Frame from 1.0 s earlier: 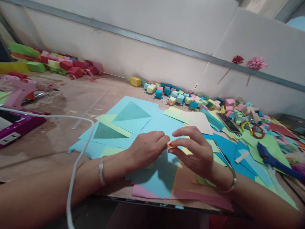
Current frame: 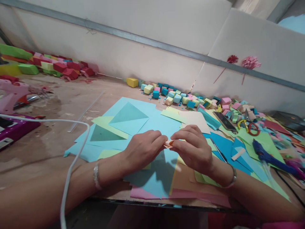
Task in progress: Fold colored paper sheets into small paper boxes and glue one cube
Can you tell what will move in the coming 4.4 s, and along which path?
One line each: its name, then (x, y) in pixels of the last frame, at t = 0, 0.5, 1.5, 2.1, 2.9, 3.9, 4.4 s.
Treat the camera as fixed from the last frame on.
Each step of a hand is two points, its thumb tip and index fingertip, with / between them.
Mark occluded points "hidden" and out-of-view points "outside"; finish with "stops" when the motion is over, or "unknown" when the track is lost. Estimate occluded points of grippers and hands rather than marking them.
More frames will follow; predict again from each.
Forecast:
folded peach paper: (168, 144) (169, 142) (170, 145) (169, 146) (170, 141) (175, 131) (158, 129)
left hand: (165, 143)/(163, 144) (166, 143)/(164, 142) (168, 147)/(167, 145) (164, 147)/(166, 152) (166, 141)/(164, 144) (169, 145)/(162, 139) (168, 139)/(168, 142)
right hand: (173, 144)/(173, 148) (177, 146)/(174, 145) (176, 144)/(175, 150) (174, 146)/(173, 153) (172, 145)/(173, 139) (181, 134)/(181, 140) (170, 142)/(172, 144)

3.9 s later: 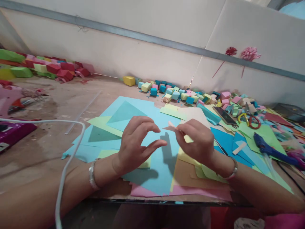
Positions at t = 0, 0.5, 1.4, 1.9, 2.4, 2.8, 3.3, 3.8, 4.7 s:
folded peach paper: (173, 128) (155, 127) (162, 127) (170, 135) (169, 141) (169, 140) (171, 143) (169, 145) (168, 132)
left hand: (167, 142)/(160, 136) (166, 136)/(166, 139) (161, 134)/(170, 130) (160, 139)/(171, 131) (164, 143)/(173, 135) (165, 142)/(176, 138) (163, 146)/(171, 146) (167, 146)/(173, 147) (156, 134)/(162, 133)
right hand: (179, 131)/(179, 137) (168, 140)/(170, 142) (163, 146)/(167, 148) (185, 132)/(177, 130) (180, 140)/(184, 146) (180, 139)/(180, 146) (176, 143)/(174, 146) (176, 145)/(169, 147) (178, 131)/(176, 134)

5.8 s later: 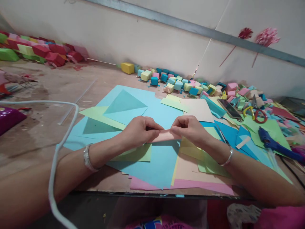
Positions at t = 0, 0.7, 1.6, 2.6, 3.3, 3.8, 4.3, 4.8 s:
folded peach paper: (165, 135) (165, 132) hidden (159, 133) (165, 133) (166, 133) (164, 132) (167, 122)
right hand: (174, 131)/(175, 133) (174, 127)/(171, 129) (185, 138)/(184, 144) (169, 138)/(162, 132) (183, 140)/(171, 133) (193, 135)/(179, 130) (174, 130)/(169, 123) (181, 124)/(180, 125)

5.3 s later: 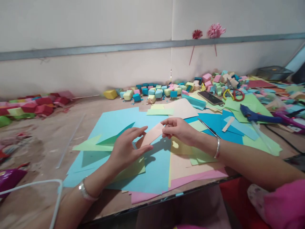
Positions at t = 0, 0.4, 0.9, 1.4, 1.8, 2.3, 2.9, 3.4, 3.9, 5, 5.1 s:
folded peach paper: (151, 135) (154, 134) (150, 141) (151, 142) (146, 144) (150, 142) (152, 140) stops
left hand: (153, 144)/(149, 129) (153, 144)/(155, 134) (150, 143)/(147, 125) (152, 144)/(152, 137) (152, 143)/(151, 141) (150, 142)/(148, 139) (148, 146)/(150, 150) (155, 156)/(151, 152) (151, 147)/(152, 151) (147, 141)/(147, 141) (146, 139)/(146, 137)
right hand: (163, 132)/(159, 128) (159, 135)/(157, 127) (155, 142)/(155, 126) (158, 145)/(154, 123) (158, 143)/(150, 145) (162, 142)/(164, 146) (166, 141)/(158, 142) (163, 147)/(155, 146) (160, 145)/(156, 147) (160, 138)/(164, 141) (161, 138)/(164, 141)

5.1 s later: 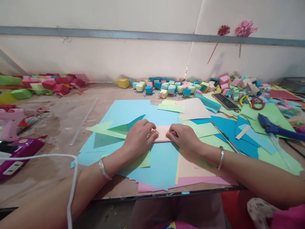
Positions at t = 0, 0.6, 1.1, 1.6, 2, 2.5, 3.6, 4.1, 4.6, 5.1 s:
folded peach paper: (162, 134) (161, 136) (164, 139) (161, 132) (158, 120) (164, 124) (174, 131) (172, 136) (171, 140) (170, 140)
left hand: (155, 132)/(155, 130) (155, 136)/(156, 130) (158, 143)/(157, 141) (157, 131)/(156, 127) (170, 123)/(172, 124) (158, 128)/(166, 125) (172, 132)/(178, 137) (173, 135)/(169, 139) stops
right hand: (169, 134)/(172, 137) (169, 135)/(169, 119) (170, 134)/(170, 138) (171, 134)/(172, 136) (172, 131)/(166, 126) (182, 128)/(178, 124) (187, 122)/(189, 129) (181, 133)/(184, 140) (180, 131)/(181, 137) (178, 133)/(181, 130)

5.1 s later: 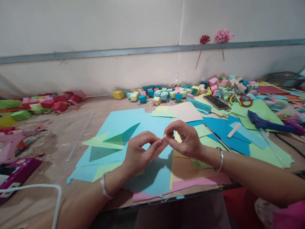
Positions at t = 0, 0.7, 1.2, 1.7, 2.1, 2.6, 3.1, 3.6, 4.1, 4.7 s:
folded peach paper: (160, 146) (157, 149) (156, 156) (155, 156) (154, 156) (160, 153) (162, 145) (157, 131) (161, 131) (162, 138)
left hand: (162, 142)/(161, 147) (160, 138)/(160, 144) (161, 138)/(161, 143) (159, 137)/(157, 144) (158, 138)/(157, 143) (160, 138)/(158, 138) (152, 139)/(153, 130) (151, 131)/(154, 130) (154, 131)/(157, 132) (158, 136)/(159, 139)
right hand: (167, 139)/(169, 135) (161, 140)/(164, 137) (159, 142)/(167, 145) (163, 138)/(166, 144) (163, 138)/(166, 145) (160, 140)/(168, 147) (159, 143)/(165, 147) (164, 133)/(165, 133) (167, 128)/(166, 130) (163, 135)/(167, 138)

